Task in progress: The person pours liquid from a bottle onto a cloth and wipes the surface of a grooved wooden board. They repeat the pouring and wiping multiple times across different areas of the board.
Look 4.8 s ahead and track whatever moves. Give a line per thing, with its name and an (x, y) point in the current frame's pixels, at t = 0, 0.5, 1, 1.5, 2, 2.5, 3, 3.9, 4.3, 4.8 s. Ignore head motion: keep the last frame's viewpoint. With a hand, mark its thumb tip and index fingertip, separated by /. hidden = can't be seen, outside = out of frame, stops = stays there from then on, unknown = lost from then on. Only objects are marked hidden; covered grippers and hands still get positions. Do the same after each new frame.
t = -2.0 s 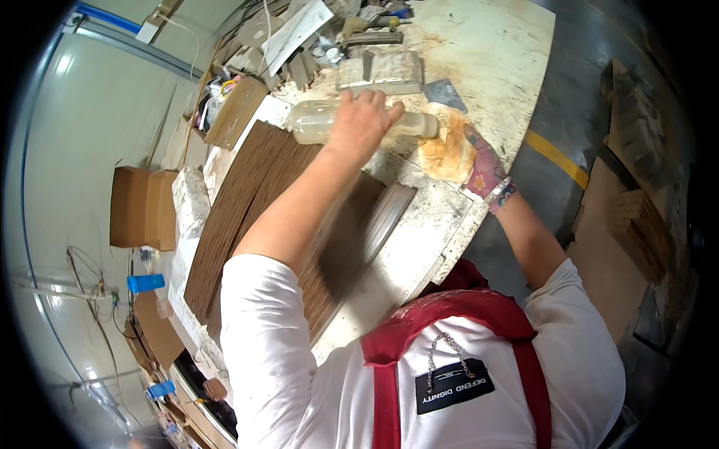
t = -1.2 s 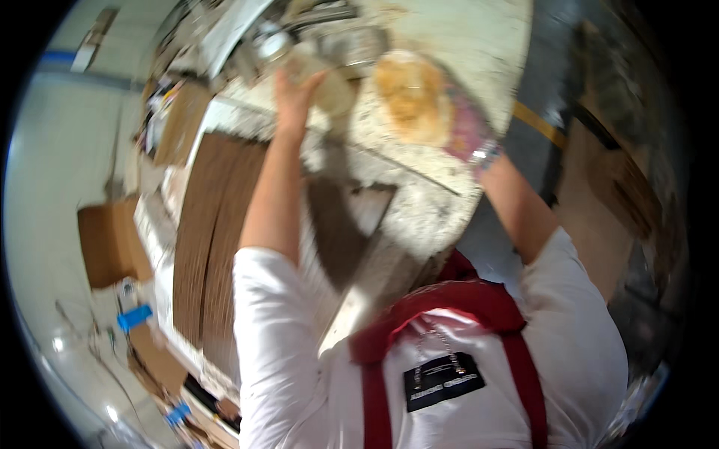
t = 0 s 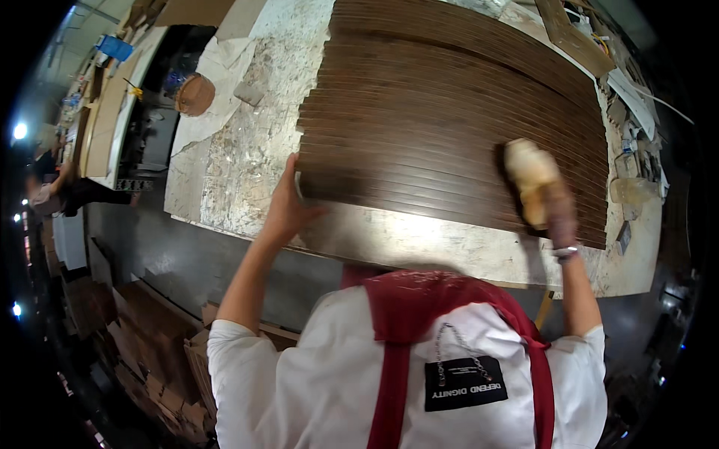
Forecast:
stained cream cloth: (531, 180) (394, 148) (375, 174) (301, 157) (280, 139) (295, 178) (278, 173) (320, 112) (368, 70) (343, 82)
left hand: (321, 206)/(288, 151) (334, 203)/(301, 151) (337, 202)/(306, 153) (339, 202)/(319, 163) (328, 200)/(309, 169) (434, 208)/(442, 186) (433, 208)/(437, 186) (270, 123)/(297, 115) (274, 88)/(300, 84) (284, 90)/(302, 86)
right hand: (554, 190)/(550, 169) (393, 151)/(388, 145) (374, 183)/(367, 170) (297, 167)/(293, 161) (286, 133)/(285, 127) (293, 192)/(290, 189) (276, 181)/(276, 178) (303, 121)/(301, 118) (357, 75)/(362, 72) (332, 91)/(330, 86)

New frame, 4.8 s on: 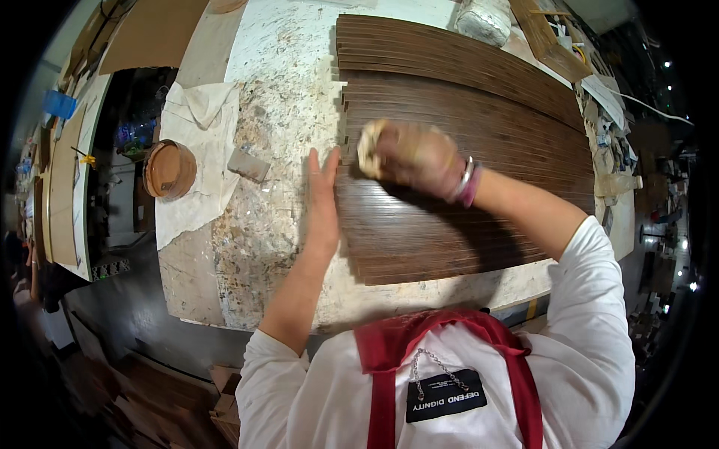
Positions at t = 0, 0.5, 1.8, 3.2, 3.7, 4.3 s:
stained cream cloth: (380, 149) (400, 126) (479, 83) (366, 60) (369, 57) (469, 40)
left hand: (305, 166)/(310, 149) (372, 160)/(341, 129) (467, 96)/(467, 78) (369, 72)/(374, 52) (358, 55)/(362, 47) (455, 38)/(458, 32)
right hand: (368, 162)/(363, 155) (388, 135)/(382, 125) (505, 95)/(515, 76) (507, 90)/(512, 75) (509, 91)/(515, 76) (523, 110)/(527, 94)

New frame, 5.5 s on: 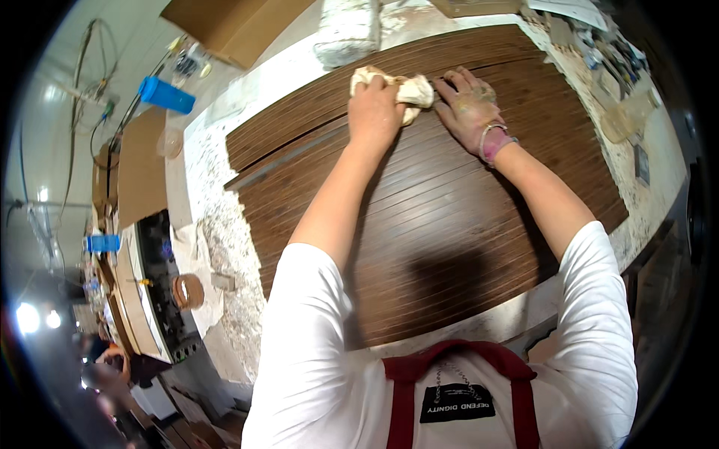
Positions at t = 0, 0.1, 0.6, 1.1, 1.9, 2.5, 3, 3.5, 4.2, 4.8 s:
stained cream cloth: (393, 92) (387, 97) (347, 113) (384, 98) (335, 139) (322, 141) (343, 121) (300, 143) (338, 131) (296, 161)
left hand: (400, 105)/(394, 92) (385, 113)/(381, 103) (343, 137)/(347, 117) (377, 111)/(382, 101) (334, 158)/(339, 139) (323, 156)/(328, 138) (348, 142)/(349, 120) (306, 157)/(306, 143) (343, 149)/(344, 133) (295, 183)/(302, 164)
right hand: (440, 106)/(440, 80) (440, 107)/(439, 80) (442, 102)/(442, 75) (442, 105)/(443, 78) (441, 106)/(441, 80) (442, 106)/(439, 87) (439, 110)/(432, 93) (443, 108)/(436, 90) (447, 104)/(442, 82) (445, 104)/(435, 86)

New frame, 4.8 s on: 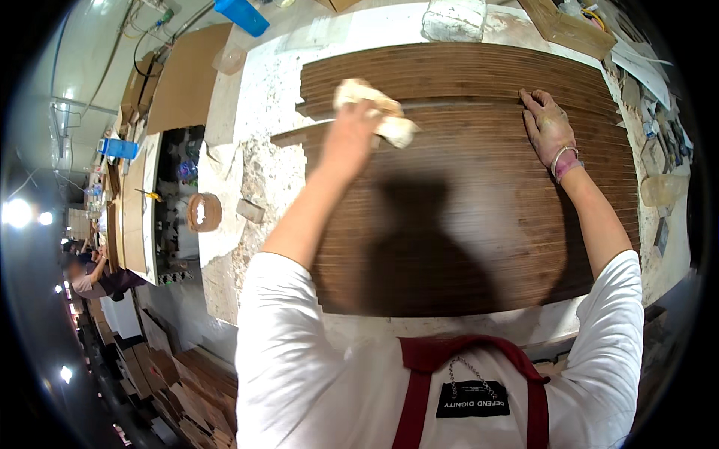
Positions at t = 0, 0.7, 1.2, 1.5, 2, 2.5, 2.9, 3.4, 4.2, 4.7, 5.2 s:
stained cream cloth: (374, 111) (296, 126) (289, 117) (289, 96) (314, 101) (291, 106) (343, 90) (303, 103) (296, 106) (303, 98) (307, 92)
left hand: (366, 133)/(380, 116) (283, 114)/(285, 112) (278, 112)/(280, 109) (284, 99)/(282, 90) (317, 114)/(316, 102) (285, 119)/(289, 108) (341, 110)/(347, 97) (302, 117)/(307, 108) (288, 116)/(294, 101) (298, 95)/(301, 88) (307, 105)/(309, 91)
right hand: (528, 112)/(523, 93) (523, 107)/(518, 87) (500, 111)/(493, 90) (495, 86)/(491, 70) (479, 87)/(484, 87) (477, 84)/(484, 85) (482, 85)/(481, 82) (490, 84)/(490, 85) (483, 85)/(487, 85) (484, 59)/(488, 33) (467, 69)/(472, 45)

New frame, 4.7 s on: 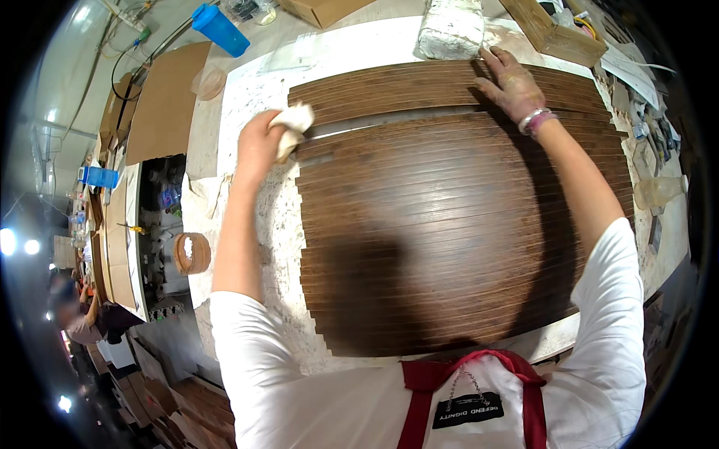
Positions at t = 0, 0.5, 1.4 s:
stained cream cloth: (291, 128) (295, 121) (333, 119)
left hand: (286, 125)/(288, 116) (296, 135)/(296, 119) (315, 131)/(321, 110)
right hand: (481, 78)/(484, 50) (463, 89)/(467, 62) (466, 90)/(467, 63)

